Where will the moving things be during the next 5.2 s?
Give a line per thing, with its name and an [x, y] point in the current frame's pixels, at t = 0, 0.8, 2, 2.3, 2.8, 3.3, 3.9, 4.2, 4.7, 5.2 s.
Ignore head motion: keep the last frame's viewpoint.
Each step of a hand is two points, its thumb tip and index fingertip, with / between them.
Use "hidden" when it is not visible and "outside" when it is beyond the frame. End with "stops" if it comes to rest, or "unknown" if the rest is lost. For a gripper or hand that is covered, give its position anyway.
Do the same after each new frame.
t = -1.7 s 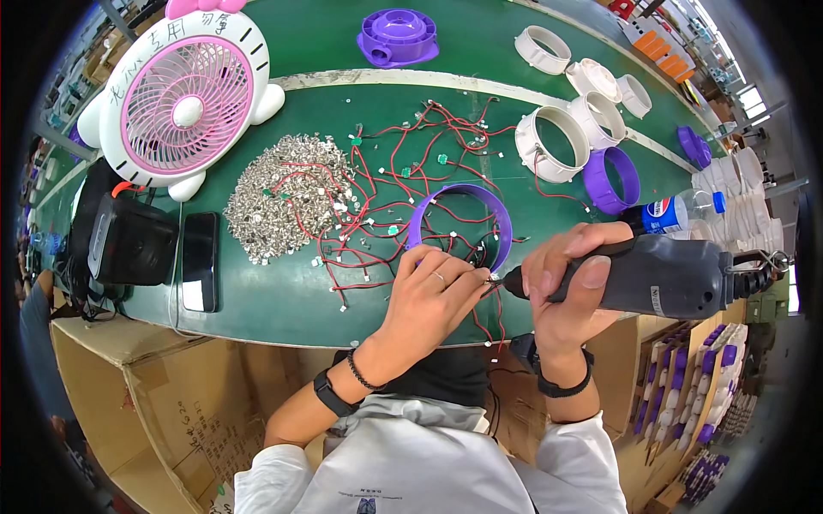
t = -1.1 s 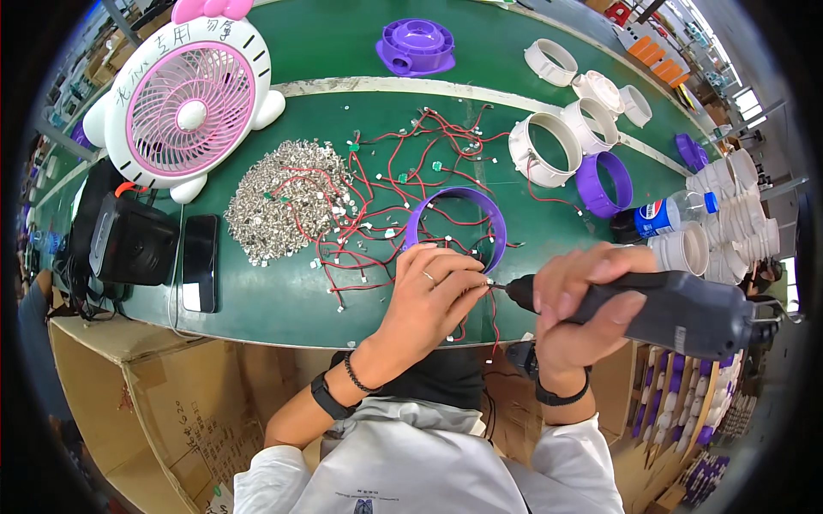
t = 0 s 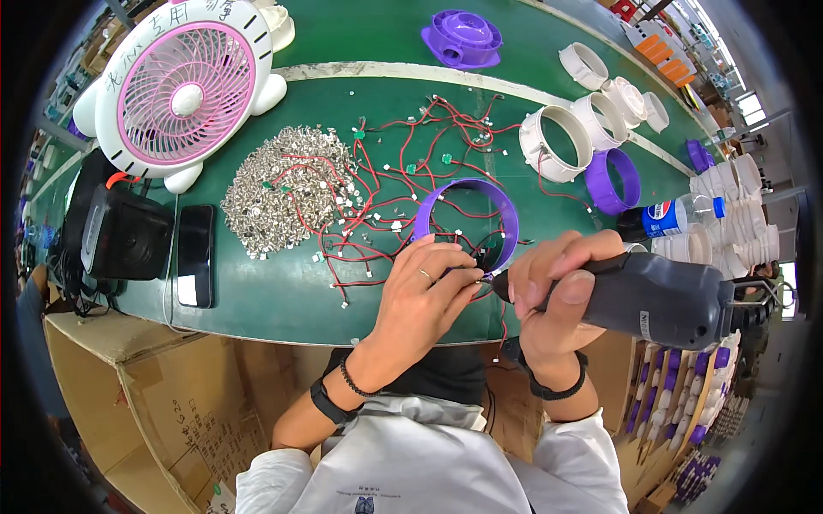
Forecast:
dark grey electric screwdriver: [630, 294] [683, 308] [703, 350] [710, 336] [683, 309] [641, 256] [648, 256] [677, 280] [641, 260] [636, 269]
purple plastic ring: [465, 226] [508, 234] [514, 21] [563, 45] stops
white plastic ring: [556, 143] [556, 143] [556, 143] [564, 140] [484, 215] stops
left hand: [473, 289]/[474, 274] [477, 277]/[485, 265] [457, 60]/[463, 44] [554, 159]/[563, 152] [490, 274]/[503, 257] [493, 276]/[501, 259] [497, 278]/[504, 261] [483, 273]/[488, 245] [479, 275]/[484, 260] [476, 277]/[481, 263]
right hand: [577, 279]/[561, 259] [678, 304]/[648, 260] [704, 347]/[685, 318] [710, 335]/[690, 302] [644, 301]/[639, 269] [567, 238]/[577, 226] [582, 242]/[583, 233] [633, 270]/[624, 239] [566, 246]/[565, 230] [572, 253]/[570, 234]

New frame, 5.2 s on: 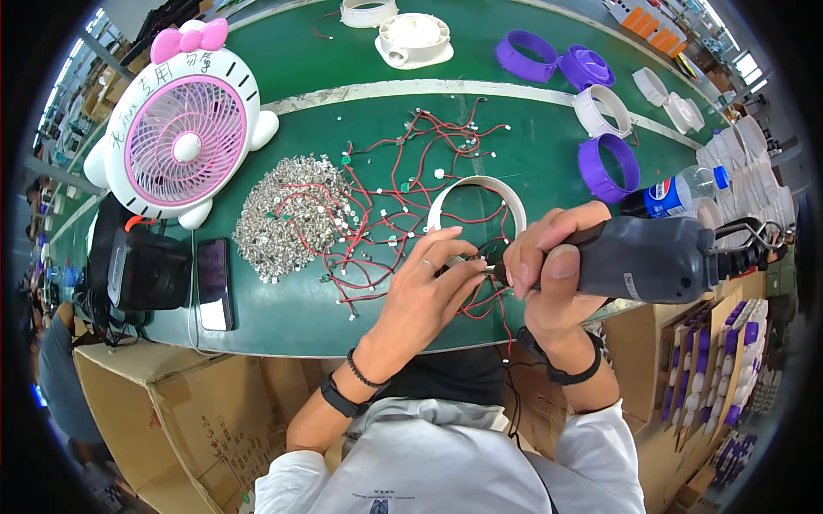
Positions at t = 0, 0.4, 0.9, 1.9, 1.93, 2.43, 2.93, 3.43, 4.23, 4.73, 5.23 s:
dark grey electric screwdriver: [617, 261] [619, 260] [672, 279] [707, 312] [707, 312] [713, 314] hidden hidden [630, 259] [610, 279] [639, 277]
white plastic ring: [477, 220] [474, 225] [476, 224] [498, 230] [497, 228] [390, 29] [580, 61] stops
white plastic ring: [368, 12] [368, 12] [368, 12] [368, 12] [368, 12] [368, 12] outside [460, 238] [466, 229] stops
left hand: [474, 283]/[476, 269] [483, 282]/[482, 271] [490, 287]/[492, 268] [474, 276]/[480, 234] [474, 278]/[482, 246] [370, 66]/[374, 61] [450, 9]/[450, 10] [492, 264]/[496, 246] [485, 293]/[486, 276] [485, 292]/[489, 274] [460, 284]/[464, 257]
right hand: [541, 253]/[546, 232] [584, 248]/[569, 235] [678, 264]/[638, 238] [704, 301]/[681, 277] [704, 302]/[682, 277] [703, 314]/[681, 284] unknown

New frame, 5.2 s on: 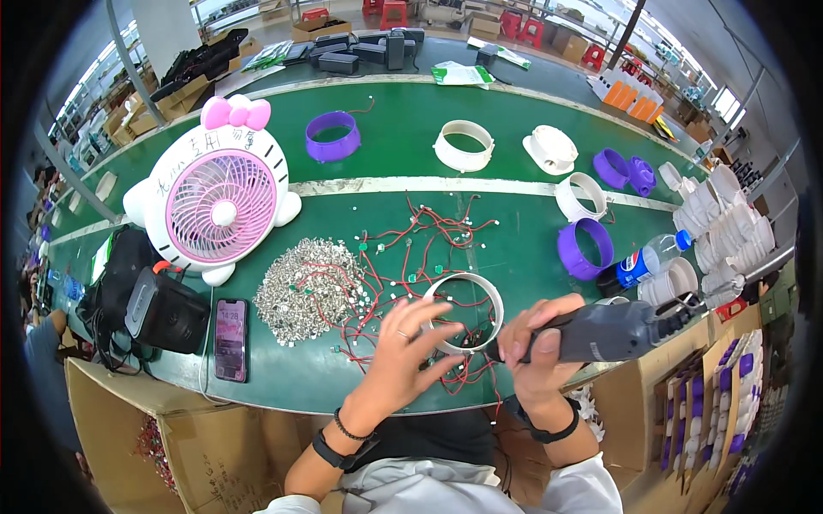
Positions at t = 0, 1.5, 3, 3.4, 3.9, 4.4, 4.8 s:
dark grey electric screwdriver: [592, 334] [633, 342] [681, 368] [660, 347] [598, 304] [587, 303] [577, 295]
white plastic ring: [463, 312] [475, 312] [518, 141] stops
purple plastic ring: [332, 136] [332, 136] [440, 116] [474, 305] [474, 305] [465, 299] [467, 300]
left hand: [455, 353]/[459, 331] [457, 353]/[469, 342] [427, 152]/[429, 142] [425, 315]/[448, 308] [481, 344]/[481, 334] stops
right hand: [556, 331]/[542, 316] [612, 332]/[598, 320] [672, 371]/[651, 354] [651, 353]/[626, 328] [546, 301]/[552, 293] [536, 306]/[537, 298] [525, 320]/[523, 303]

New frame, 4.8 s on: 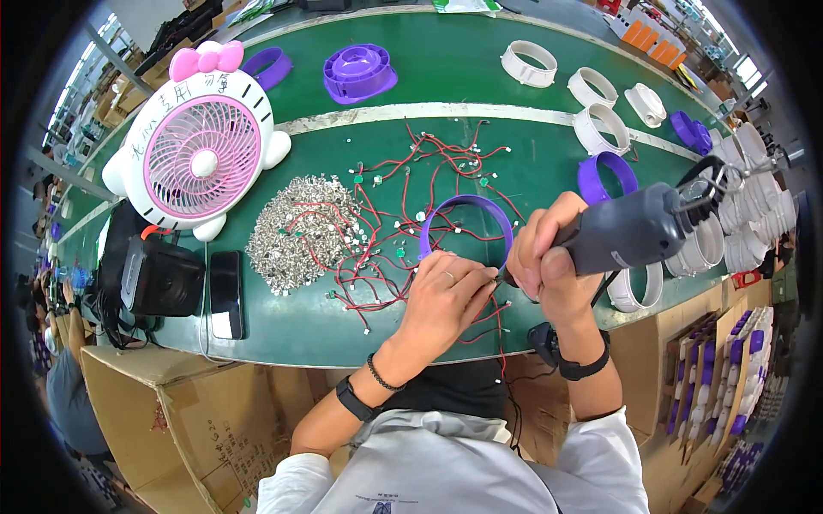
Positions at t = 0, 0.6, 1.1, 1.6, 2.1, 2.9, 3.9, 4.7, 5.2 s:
dark grey electric screwdriver: [604, 236] [603, 254] [591, 249] [598, 256] [578, 269] [682, 286] [686, 319] [704, 310] [635, 278]
purple plastic ring: [467, 236] [465, 244] [461, 237] [459, 239] [461, 239] [484, 261] [434, 67] [467, 63] [467, 63]
purple plastic ring: [266, 68] [266, 68] [266, 68] [266, 68] [266, 68] [266, 68] [266, 68] [493, 160] [476, 259]
left hand: [490, 287]/[492, 275] [474, 293]/[474, 273] [476, 293]/[476, 280] [475, 293]/[475, 280] [474, 293]/[475, 279] [468, 295]/[471, 269] [419, 103]/[425, 93] [482, 227]/[503, 198] [489, 307]/[493, 291]
right hand: [540, 264]/[537, 242] [544, 265]/[540, 242] [530, 254]/[533, 237] [560, 262]/[541, 239] [494, 283]/[509, 259] [660, 283]/[637, 259] [673, 326]/[653, 295] [685, 316]/[671, 279] [571, 284]/[573, 260]

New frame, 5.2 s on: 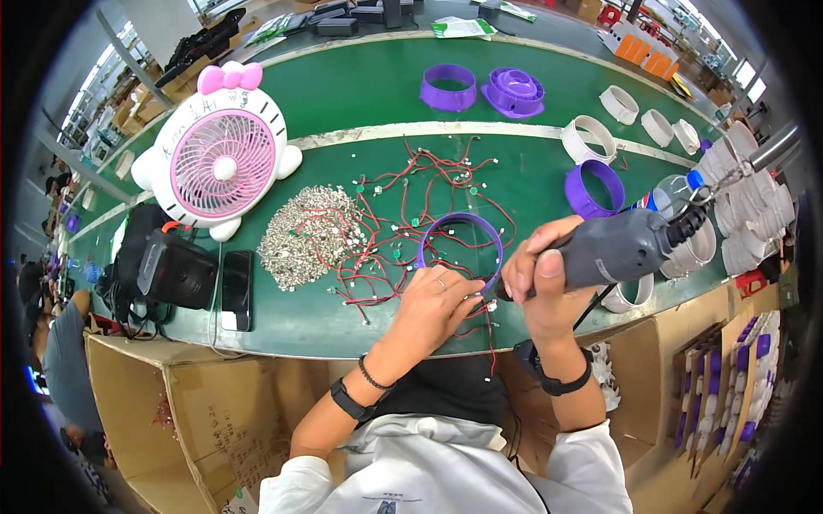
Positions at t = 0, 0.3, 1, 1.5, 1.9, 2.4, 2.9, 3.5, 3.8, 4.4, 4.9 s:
dark grey electric screwdriver: [598, 253] [544, 235] [545, 264] [519, 260] [507, 261] [592, 271] [689, 313] [749, 333] [774, 310] [765, 322] [760, 364]
purple plastic ring: [460, 253] [445, 246] [438, 249] [437, 249] [432, 248] [441, 251] [481, 258] [499, 164] [458, 79] [516, 91] [516, 91]
purple plastic ring: [594, 189] [594, 189] [594, 189] [594, 189] [594, 189] [594, 189] [594, 189] [594, 189] [594, 189] [593, 193] [573, 197]
left hand: [477, 302]/[480, 287] [476, 304]/[478, 288] [475, 303]/[476, 288] [463, 299]/[467, 282] [463, 303]/[463, 290] [466, 292]/[464, 270] [467, 295]/[472, 283] [439, 209]/[448, 196] [449, 109]/[457, 89] [574, 212]/[586, 195] [552, 301]/[567, 280]
right hand: [534, 259]/[540, 242] [511, 254]/[520, 241] [528, 267]/[536, 249] [518, 267]/[517, 250] [489, 267]/[503, 256] [588, 261]/[574, 237] [627, 282]/[615, 266] [673, 327]/[655, 299] [693, 351]/[676, 319] [708, 368]/[689, 334] [702, 384]/[687, 349]

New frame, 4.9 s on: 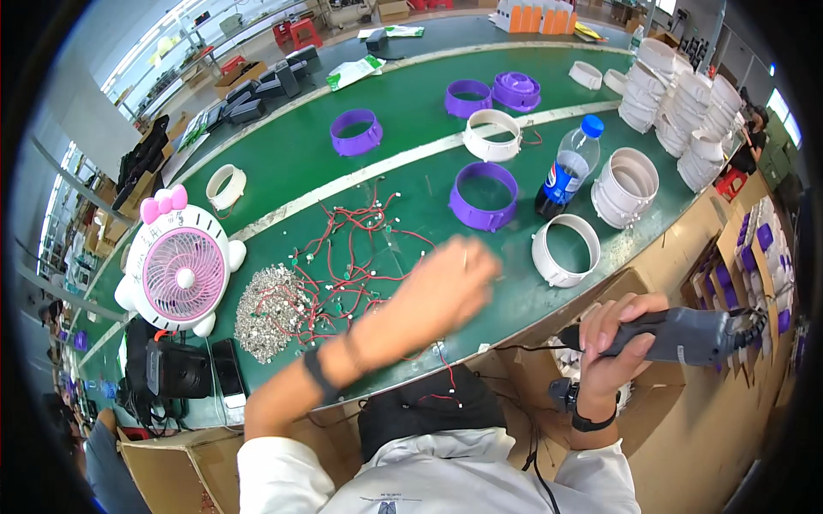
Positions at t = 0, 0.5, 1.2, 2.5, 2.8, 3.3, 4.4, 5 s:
dark grey electric screwdriver: [662, 335] [606, 406] [601, 354] [559, 283] [559, 283] [559, 283] [572, 238] [431, 260]
white plastic ring: [225, 186] [225, 186] [225, 186] [225, 186] [225, 186] [225, 186] [310, 136] [404, 274]
bunch of red wires with connectors: hidden hidden hidden [250, 250] [320, 301] [146, 475] hidden hidden
left hand: [486, 304]/[493, 280] [430, 412]/[431, 396] [400, 354]/[396, 327] [234, 243]/[255, 235] [316, 309]/[335, 299] [143, 478]/[159, 474] [313, 159]/[315, 152] [437, 315]/[436, 301]
right hand: [651, 344]/[629, 308] [667, 368]/[636, 326] [582, 316]/[592, 290] [430, 290]/[436, 288] [331, 308]/[334, 300] [330, 351]/[319, 344] [596, 288]/[647, 208] [451, 263]/[478, 247]

